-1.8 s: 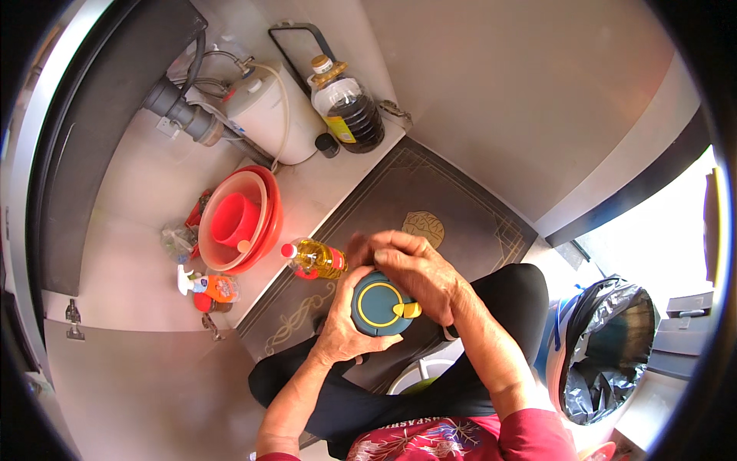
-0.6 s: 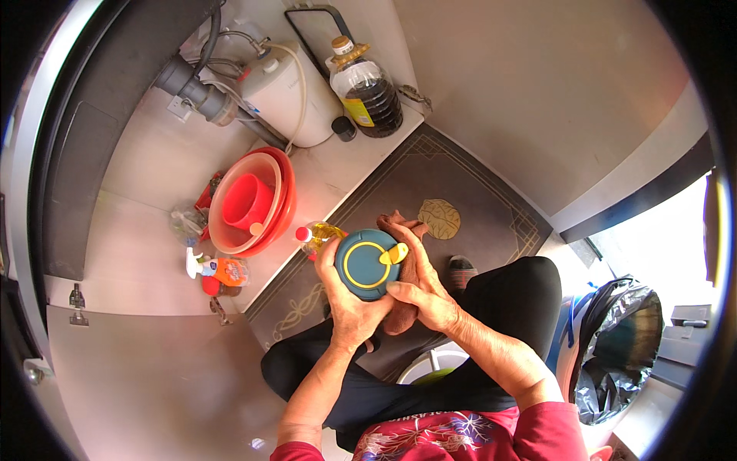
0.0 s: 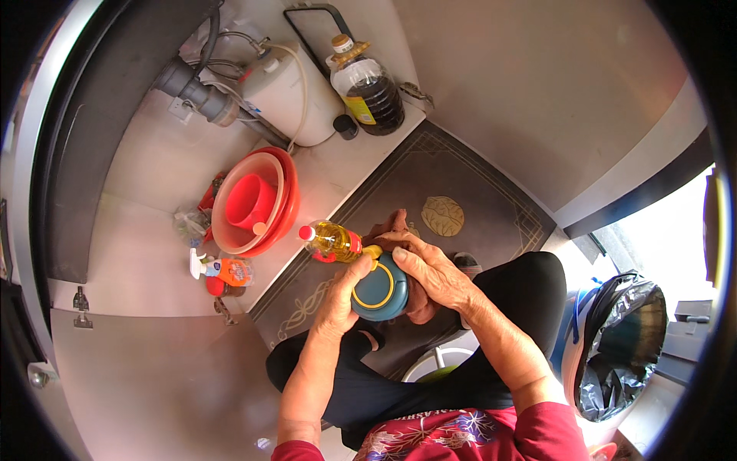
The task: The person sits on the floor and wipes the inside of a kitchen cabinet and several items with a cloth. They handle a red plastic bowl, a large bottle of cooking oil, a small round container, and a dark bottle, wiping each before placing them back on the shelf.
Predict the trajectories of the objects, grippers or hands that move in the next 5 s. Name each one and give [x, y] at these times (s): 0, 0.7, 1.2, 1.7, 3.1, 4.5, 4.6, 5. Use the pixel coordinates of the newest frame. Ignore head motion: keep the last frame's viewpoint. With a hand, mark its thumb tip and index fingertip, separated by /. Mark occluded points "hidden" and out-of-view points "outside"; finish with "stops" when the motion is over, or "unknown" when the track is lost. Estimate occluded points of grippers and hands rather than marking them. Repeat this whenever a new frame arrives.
small round container with teal and yellow lid: [379, 287] [373, 249] [384, 250] [379, 261] [378, 242] [376, 274] [371, 272] [363, 255]
brown cloth: [405, 265] [366, 298] [400, 281] [362, 303] [431, 212] [395, 244] [394, 244] [395, 334]
left hand: [361, 255]/[377, 252] [337, 247]/[363, 243] [374, 258]/[375, 241] [341, 251]/[366, 250] [365, 262]/[357, 237] [346, 262]/[370, 249] [337, 261]/[360, 246] [342, 245]/[340, 241]
right hand: [396, 257]/[382, 241] [371, 325]/[369, 300] [393, 235]/[396, 224] [369, 327]/[361, 316] [386, 255]/[410, 205] [392, 238]/[368, 236] [384, 252]/[369, 242] [377, 299]/[371, 294]

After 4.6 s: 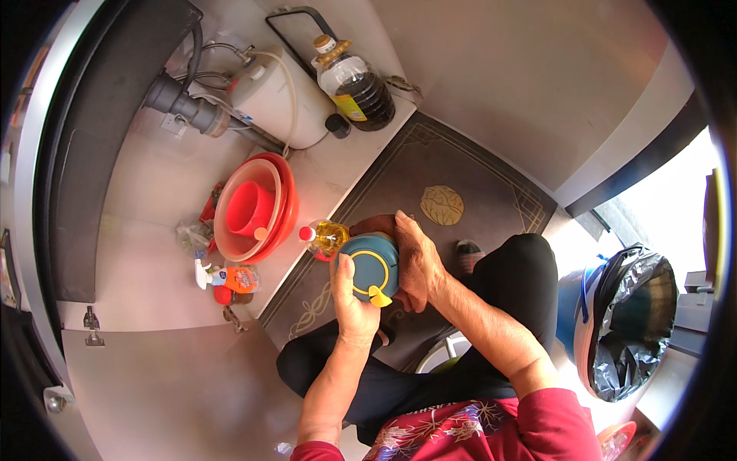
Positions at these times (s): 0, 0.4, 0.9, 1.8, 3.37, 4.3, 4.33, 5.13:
small round container with teal and yellow lid: [370, 266] [361, 251] [389, 304] [348, 281] [368, 166] [312, 161] [313, 161] [312, 154]
brown cloth: [389, 236] [400, 326] [373, 272] [378, 292] [391, 158] [442, 181] [442, 181] [449, 180]
left hand: [335, 258]/[357, 242] [339, 242]/[338, 239] [416, 292]/[360, 246] [319, 282]/[334, 268] [360, 162]/[368, 170] [304, 155]/[310, 169] [304, 155]/[309, 169] [349, 137]/[332, 143]
right hand: [379, 245]/[365, 237] [379, 293]/[373, 289] [377, 297]/[371, 274] [384, 257]/[365, 268] [394, 165]/[391, 155] [447, 173]/[443, 176] [446, 173]/[443, 176] [455, 171]/[450, 175]

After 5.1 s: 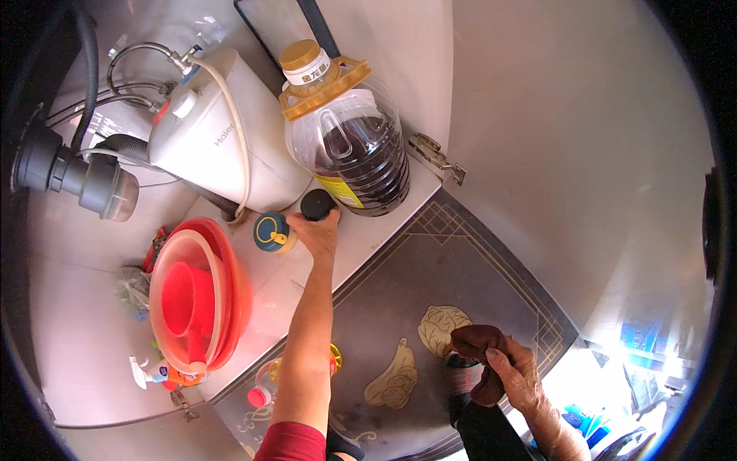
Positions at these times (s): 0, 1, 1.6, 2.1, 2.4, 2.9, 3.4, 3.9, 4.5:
brown cloth: [479, 355] [379, 417] outside outside outside outside outside outside outside
small dark jar with black lid: [318, 206] outside outside outside outside outside outside outside outside
left hand: [334, 207]/[308, 212] [420, 441]/[361, 428] outside outside outside outside outside outside outside
right hand: [493, 351]/[481, 340] [362, 403]/[368, 379] outside outside outside outside outside outside outside

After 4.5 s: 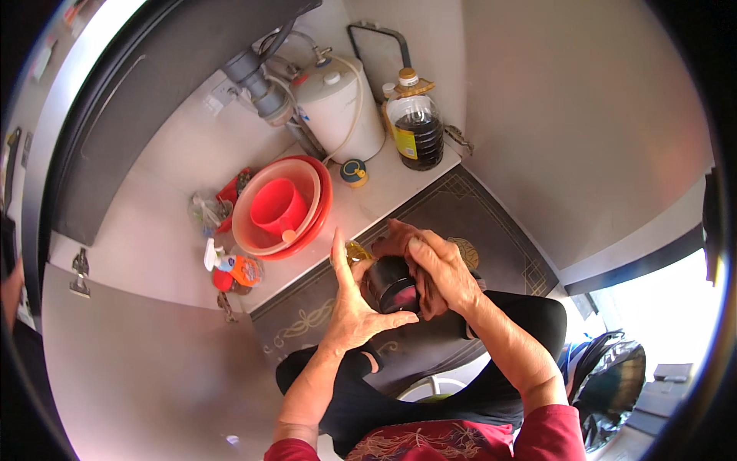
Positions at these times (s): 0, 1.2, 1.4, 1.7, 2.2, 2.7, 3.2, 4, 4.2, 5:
brown cloth: [417, 263] [390, 247] [380, 268] [373, 228] [400, 340] [395, 249] [354, 262] [389, 267] [390, 256] [384, 294]
small dark jar with black lid: [390, 286] [365, 268] [360, 302] [357, 279] [336, 255] [374, 277] [342, 266] [392, 301] [384, 290] [353, 253]
left hand: [418, 318]/[340, 233] [368, 277]/[357, 248] [361, 298]/[366, 260] [330, 263]/[361, 252] [295, 253]/[342, 243] [355, 261]/[399, 258] [331, 262]/[361, 240] [390, 285]/[395, 277] [367, 270]/[391, 276] [332, 245]/[361, 241]
right hand: [410, 264]/[399, 251] [370, 306]/[378, 233] [378, 329]/[365, 257] [366, 277]/[373, 231] [387, 299]/[395, 297] [397, 234]/[408, 230] [354, 297]/[354, 258] [385, 264]/[391, 262] [397, 248]/[391, 256] [393, 275]/[392, 264]

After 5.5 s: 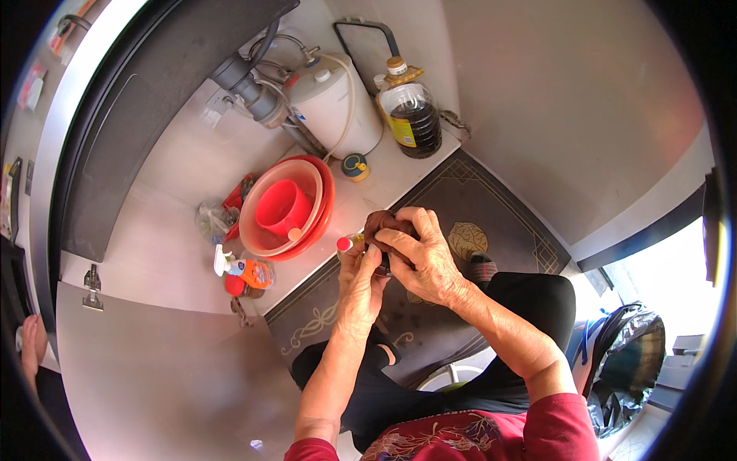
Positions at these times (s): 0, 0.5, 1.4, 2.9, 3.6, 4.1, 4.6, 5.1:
brown cloth: [386, 230] [372, 271] [383, 274] [382, 242] [385, 272] [398, 280] [376, 261] [395, 290]
small dark jar with black lid: [380, 256] [356, 246] [352, 249] [355, 250] [347, 247] [349, 255] [343, 257] [350, 249]
left hand: [375, 248]/[369, 239] [335, 241]/[374, 238] [338, 245]/[367, 230] [332, 247]/[364, 235] [314, 249]/[364, 235] [314, 253]/[357, 237] [318, 255]/[362, 239] [322, 251]/[363, 241]
right hand: [397, 252]/[383, 233] [379, 295]/[368, 283] [384, 248]/[382, 245] [394, 248]/[383, 221] [401, 272]/[385, 262] [393, 268]/[386, 260] [386, 273]/[378, 240] [388, 294]/[374, 282]

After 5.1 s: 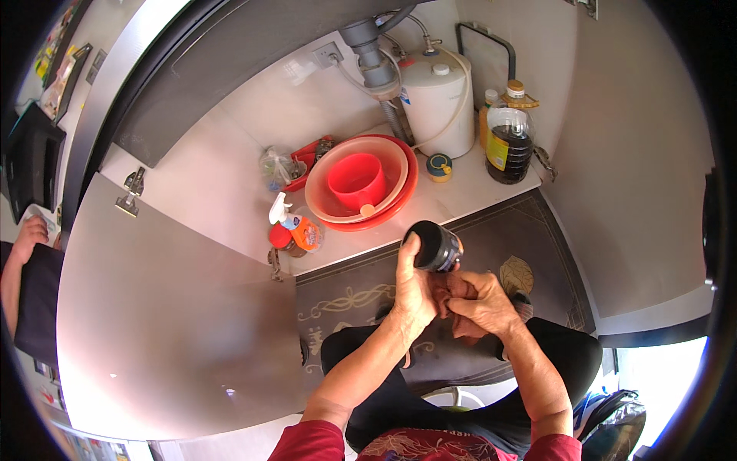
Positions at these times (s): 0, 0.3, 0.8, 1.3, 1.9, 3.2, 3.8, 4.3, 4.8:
brown cloth: [461, 300] [474, 287] [501, 271] [487, 274] [505, 307] [571, 302] [570, 305] [573, 304] [565, 304]
small dark jar with black lid: [434, 247] [403, 258] [420, 336] [458, 307] [404, 338] [494, 224] [453, 176] [444, 174] [448, 166]
left hand: [409, 238]/[447, 243] [416, 240]/[461, 242] [483, 298]/[469, 261] [484, 309]/[463, 238] [459, 289]/[472, 257] [491, 237]/[479, 238] [451, 193]/[435, 197] [442, 188]/[422, 197] [454, 287]/[428, 295]
right hand: [453, 302]/[443, 285] [474, 282]/[468, 266] [505, 262]/[501, 255] [497, 262]/[488, 250] [488, 283]/[485, 267] [571, 309]/[568, 275] [575, 300]/[562, 293] [575, 301]/[564, 296] [568, 295]/[557, 289]

